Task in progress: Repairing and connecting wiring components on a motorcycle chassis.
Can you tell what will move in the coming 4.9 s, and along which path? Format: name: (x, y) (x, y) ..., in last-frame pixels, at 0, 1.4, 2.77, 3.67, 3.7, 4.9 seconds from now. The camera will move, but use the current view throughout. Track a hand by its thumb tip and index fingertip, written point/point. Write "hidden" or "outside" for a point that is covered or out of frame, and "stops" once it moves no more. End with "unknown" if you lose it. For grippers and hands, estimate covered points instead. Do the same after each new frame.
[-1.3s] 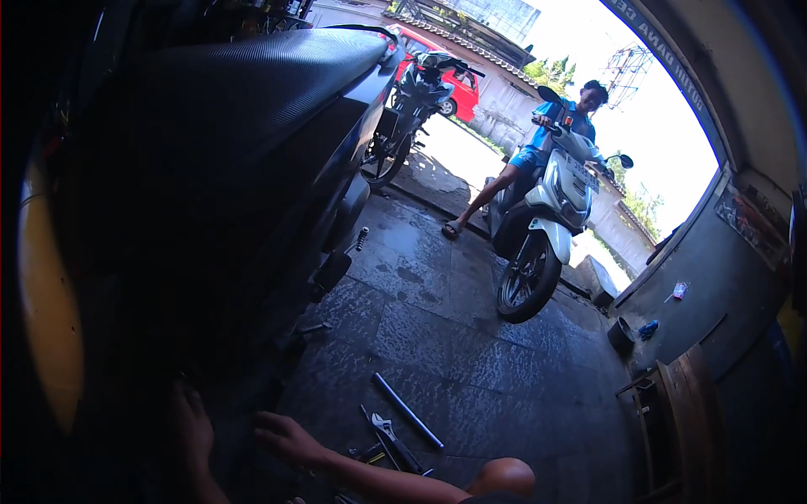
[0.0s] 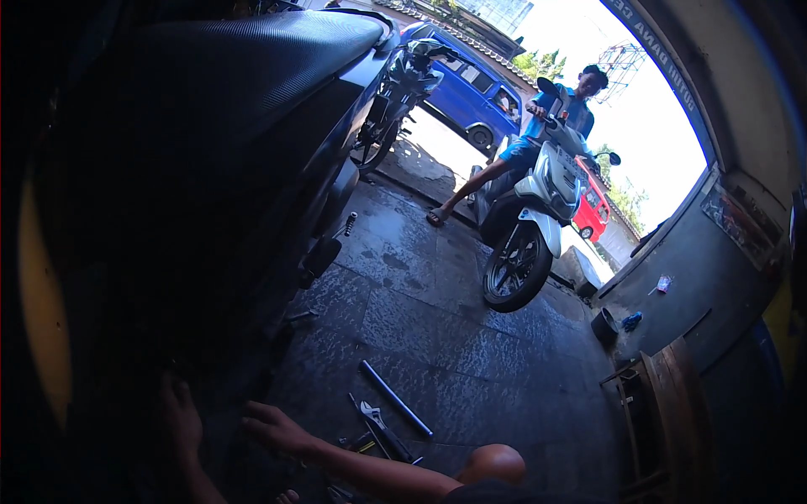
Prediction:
left hand: (180, 384)/(172, 370) (182, 384)/(171, 370) (179, 382)/(173, 371) (196, 375)/(190, 367) (199, 374)/(193, 366) (195, 378)/(188, 375)
right hand: (244, 417)/(245, 420) (246, 410)/(250, 420) (243, 413)/(247, 420) (269, 401)/(278, 409) (272, 399)/(283, 409) (265, 414)/(270, 424)

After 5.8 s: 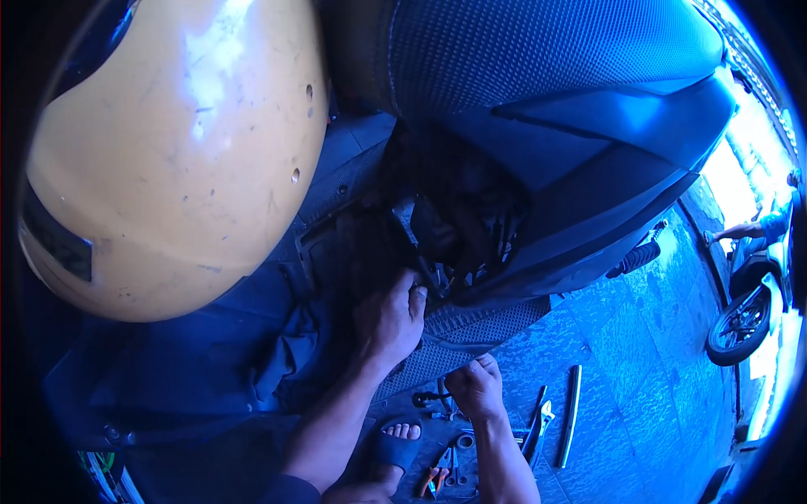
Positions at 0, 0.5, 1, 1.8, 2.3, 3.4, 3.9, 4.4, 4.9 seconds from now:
left hand: (419, 288)/(414, 281) (430, 293)/(422, 284) (428, 287)/(422, 279) (392, 275)/(388, 260) (388, 278)/(381, 256) (389, 276)/(382, 259) (390, 275)/(382, 256) (408, 274)/(400, 269) (414, 281)/(410, 277)
right hand: (461, 358)/(463, 371) (473, 358)/(472, 370) (479, 354)/(487, 377) (450, 337)/(434, 335) (441, 339)/(435, 311) (445, 345)/(441, 342) (440, 336)/(442, 339) (446, 355)/(445, 349) (459, 358)/(450, 365)

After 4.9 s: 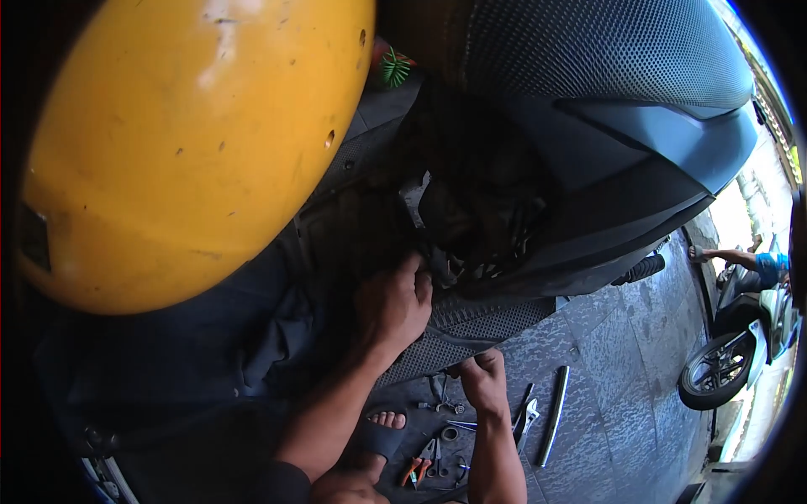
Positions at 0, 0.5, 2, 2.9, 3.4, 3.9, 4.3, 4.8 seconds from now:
left hand: (425, 274)/(420, 269) (422, 268)/(418, 263) (422, 283)/(416, 275) (414, 270)/(410, 263) (408, 260)/(402, 254) (412, 269)/(405, 263) (417, 278)/(406, 273) (402, 247)/(392, 251)
right hand: (459, 354)/(450, 360) (452, 348)/(445, 337) (450, 351)/(441, 355) (445, 349)/(437, 348) (450, 344)/(441, 345) (455, 354)/(449, 356) (454, 352)/(448, 354) (439, 346)/(432, 341)

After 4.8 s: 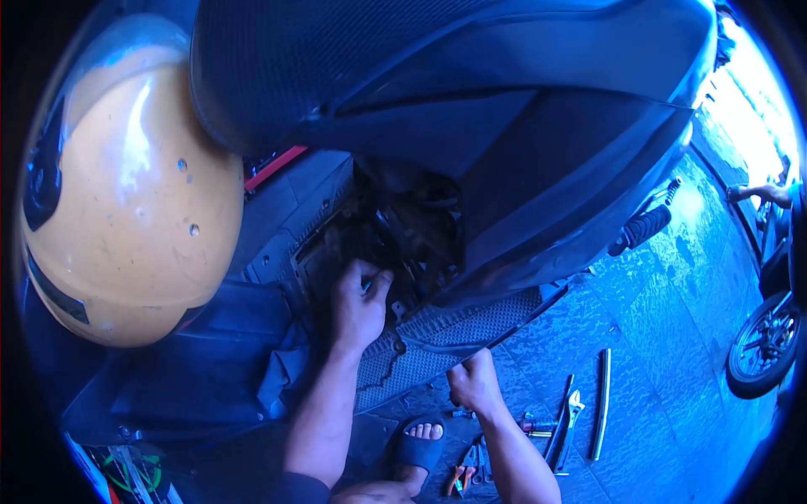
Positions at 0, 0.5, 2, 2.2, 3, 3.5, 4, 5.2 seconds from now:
black switch with wire lead: (367, 285) (370, 278) (414, 362) (421, 357) (445, 356) (428, 368) (460, 357) hidden
left hand: (385, 272)/(377, 277) (398, 288)/(385, 268) (339, 254)/(337, 248) (351, 262)/(356, 252) (489, 476)/(505, 457) (354, 264)/(352, 250) (417, 421)/(412, 397) (434, 396)/(415, 364)
right hand: (446, 358)/(439, 354) (454, 365)/(453, 368) (437, 368)/(444, 350) (436, 367)/(445, 353) (434, 369)/(439, 364) (446, 384)/(447, 361) (468, 371)/(469, 352) (501, 344)/(499, 330)

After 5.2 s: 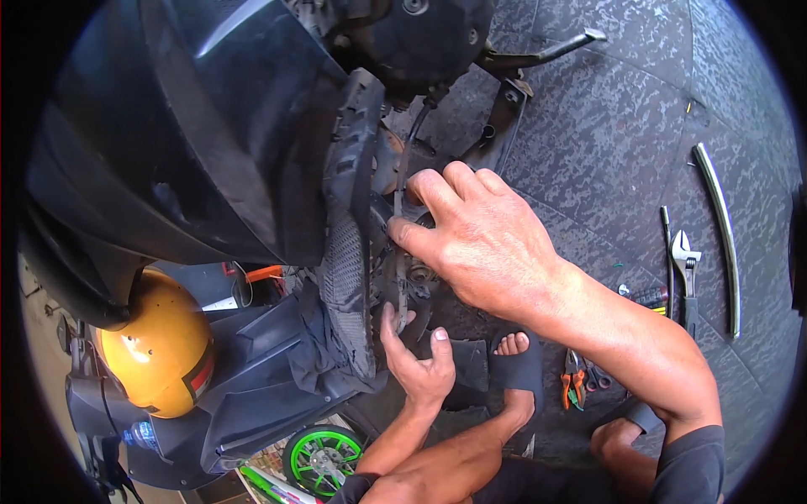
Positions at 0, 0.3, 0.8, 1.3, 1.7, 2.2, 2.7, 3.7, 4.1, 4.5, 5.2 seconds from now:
black switch with wire lead: hidden hidden hidden hidden (370, 277) (399, 278) (424, 278) (423, 265) (415, 274) (415, 266) (406, 257)
grey sheathed cable: (398, 208) (418, 153) (424, 214) (385, 212) (375, 213) (385, 213) (406, 206) hidden hidden hidden hidden
left hand: (443, 328)/(401, 303) (475, 333)/(446, 294) (464, 341)/(435, 303) (419, 353)/(375, 320) (415, 352)/(360, 320) (420, 342)/(379, 315) (432, 332)/(392, 303) (420, 309)/(403, 298) (433, 320)/(399, 295) (306, 303)/(325, 302) (295, 249)/(305, 256)
right hand: (436, 255)/(423, 236) (408, 245)/(395, 223) (442, 262)/(434, 241) (391, 301)/(389, 282) (385, 264)/(400, 259) (418, 270)/(415, 270) (433, 288)/(424, 264) (423, 253)/(422, 250) (415, 266)/(420, 251) (422, 266)/(416, 254) (414, 268)/(405, 251)

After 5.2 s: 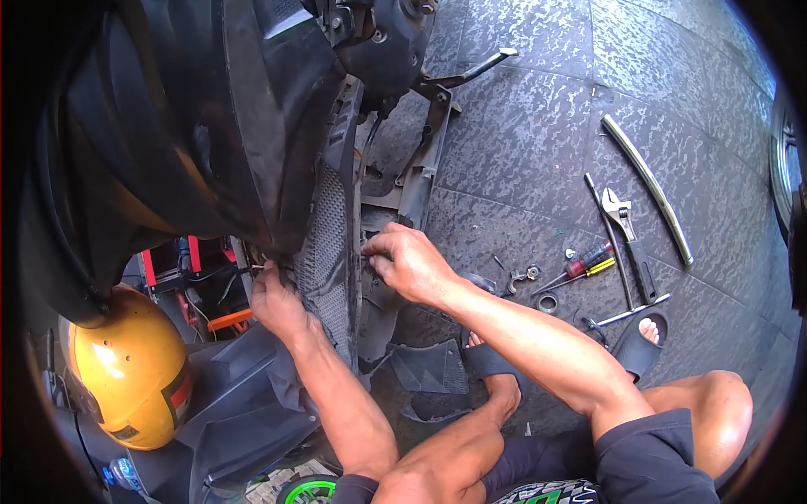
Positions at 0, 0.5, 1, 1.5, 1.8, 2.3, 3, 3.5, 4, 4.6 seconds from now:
black switch with wire lead: (369, 256) (383, 264) (383, 267) (384, 275) (375, 273) (383, 272) (383, 290) stops
left hand: (266, 261)/(276, 267) (266, 261)/(274, 264) (272, 251)/(280, 255) (271, 254)/(278, 261) (257, 259)/(263, 257) (256, 260)/(262, 261) (248, 282)/(256, 283) (260, 273)/(267, 266) (254, 276)/(262, 274) (255, 280)/(263, 283)
right hand: (378, 262)/(368, 250) (401, 272)/(378, 245) (398, 278)/(379, 254) (404, 287)/(382, 263) (392, 282)/(374, 264) (397, 290)/(401, 261) (395, 298)/(404, 285) (393, 304)/(402, 284) (395, 305)/(400, 276) (396, 307)/(401, 277)

